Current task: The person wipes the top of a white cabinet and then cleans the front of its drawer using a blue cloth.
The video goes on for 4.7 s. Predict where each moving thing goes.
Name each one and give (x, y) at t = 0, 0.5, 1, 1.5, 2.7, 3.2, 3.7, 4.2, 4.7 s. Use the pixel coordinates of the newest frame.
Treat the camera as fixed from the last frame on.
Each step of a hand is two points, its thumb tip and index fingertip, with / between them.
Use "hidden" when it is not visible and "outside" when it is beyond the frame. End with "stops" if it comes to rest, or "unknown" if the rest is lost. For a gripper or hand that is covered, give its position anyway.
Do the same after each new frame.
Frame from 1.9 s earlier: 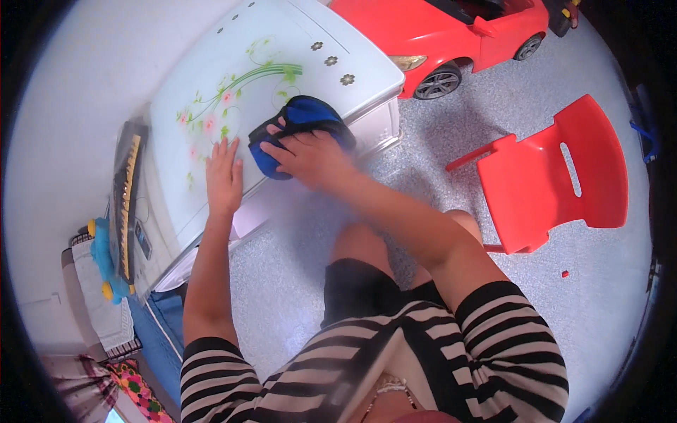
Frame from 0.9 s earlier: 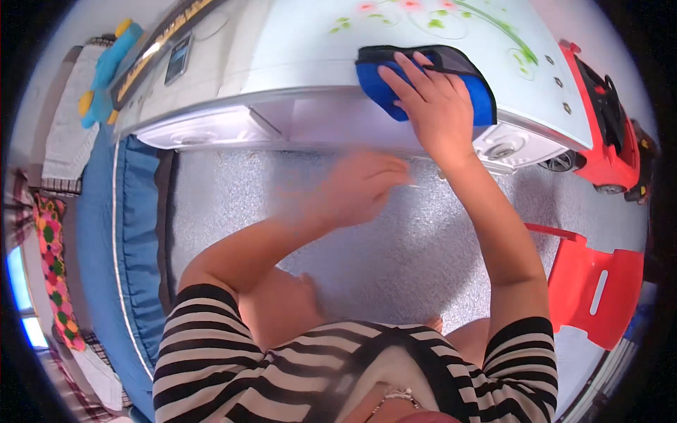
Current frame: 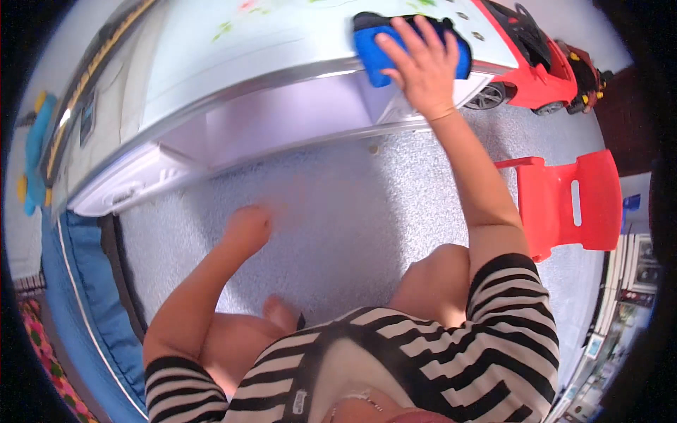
blue cloth with black trim: (407, 48) (402, 84) (452, 84) (428, 119) (393, 115) (407, 104) (423, 94) (368, 121) (268, 127)
left hand: (275, 217)/(276, 212) (313, 191)/(313, 184) (336, 181)/(337, 175) (358, 190)/(358, 184) (293, 215)/(300, 201) (308, 212)/(316, 203) (291, 188)/(298, 179) (249, 163)/(250, 148) (244, 164)/(245, 162)
right hand: (383, 71)/(375, 40) (380, 108)/(384, 96) (422, 93)/(435, 87) (416, 126)/(426, 111) (398, 118)/(396, 107) (404, 123)/(405, 106) (420, 106)/(432, 88) (375, 127)/(368, 105) (267, 144)/(263, 135)

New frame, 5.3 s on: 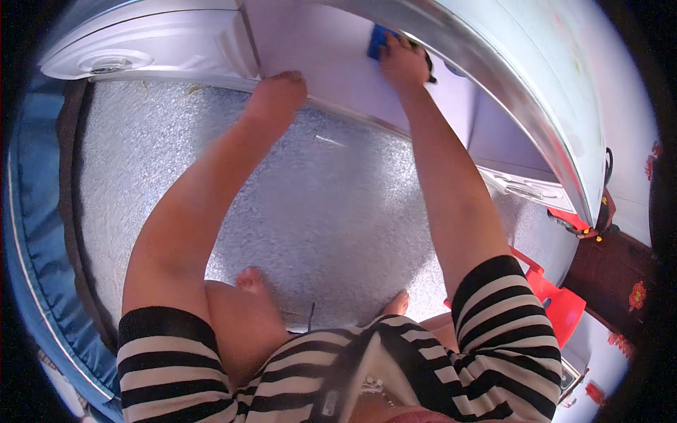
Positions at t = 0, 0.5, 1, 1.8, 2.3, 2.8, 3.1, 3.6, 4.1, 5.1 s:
blue cloth with black trim: (397, 51) (402, 95) (381, 143) (187, 16) (60, 61) (208, 23) (146, 23) (77, 57) (249, 30) (112, 34)
left hand: (284, 95)/(289, 85) (286, 91)/(292, 83) (331, 114)/(321, 103) outside/(164, 11) (89, 38)/(87, 40) (259, 18)/(198, 15) (169, 6)/(130, 22) (88, 36)/(71, 51) (312, 63)/(263, 26) (132, 10)/(112, 21)
right hand: (374, 49)/(382, 34) (393, 108)/(395, 90) (394, 125)/(394, 114) unknown

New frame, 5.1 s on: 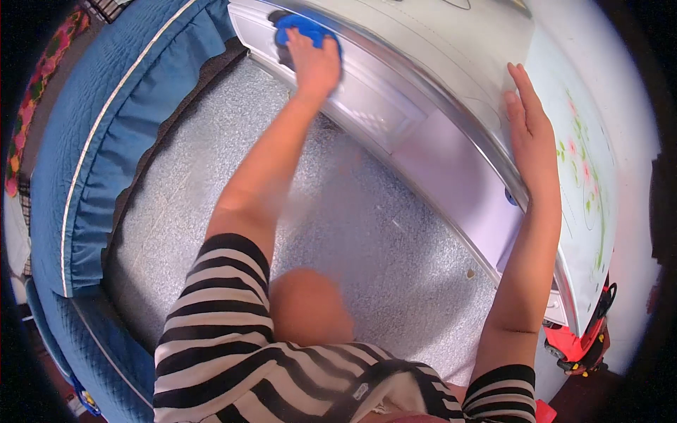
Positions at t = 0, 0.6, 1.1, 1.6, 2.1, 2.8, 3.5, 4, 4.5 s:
blue cloth with black trim: (306, 40) (333, 51) (315, 31) (436, 118) (455, 133) (321, 69) (358, 113) (380, 136) (392, 122)
left hand: (332, 37)/(307, 28) (357, 53)/(328, 41) (345, 25)/(309, 20) (461, 151)/(435, 102) (481, 172)/(447, 129) (336, 59)/(302, 55) (355, 93)/(335, 92) (376, 118)/(386, 122) (402, 121)/(387, 105)
right hand: (512, 95)/(514, 71) (511, 89)/(512, 66) (533, 80)/(526, 64) (565, 233)/(581, 214) (568, 236)/(574, 220) (576, 246)/(577, 226) stops

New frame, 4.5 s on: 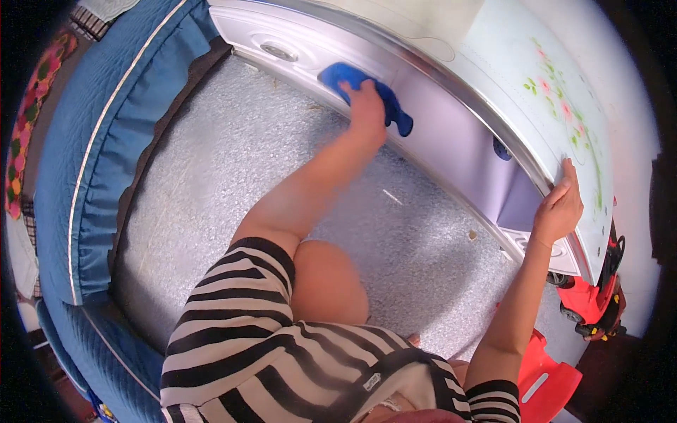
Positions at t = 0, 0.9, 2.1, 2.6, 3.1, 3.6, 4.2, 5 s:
blue cloth with black trim: (365, 93) (264, 45) (404, 145) (514, 265) (533, 222) (530, 245) (526, 249) (522, 253)
left hand: (374, 89)/(359, 79) (266, 24)/(261, 31) (393, 110)/(414, 122) (508, 188)/(504, 182) (552, 128)/(552, 120) (554, 129)/(552, 123) (554, 133)/(549, 127) (559, 136)/(551, 130)
right hand: (567, 177)/(564, 160) (569, 182)/(566, 164) (482, 200)/(501, 167) (522, 271)/(528, 258) (521, 223)/(529, 213) (523, 249)/(538, 244) (523, 252)/(535, 251) (525, 247)/(532, 252)

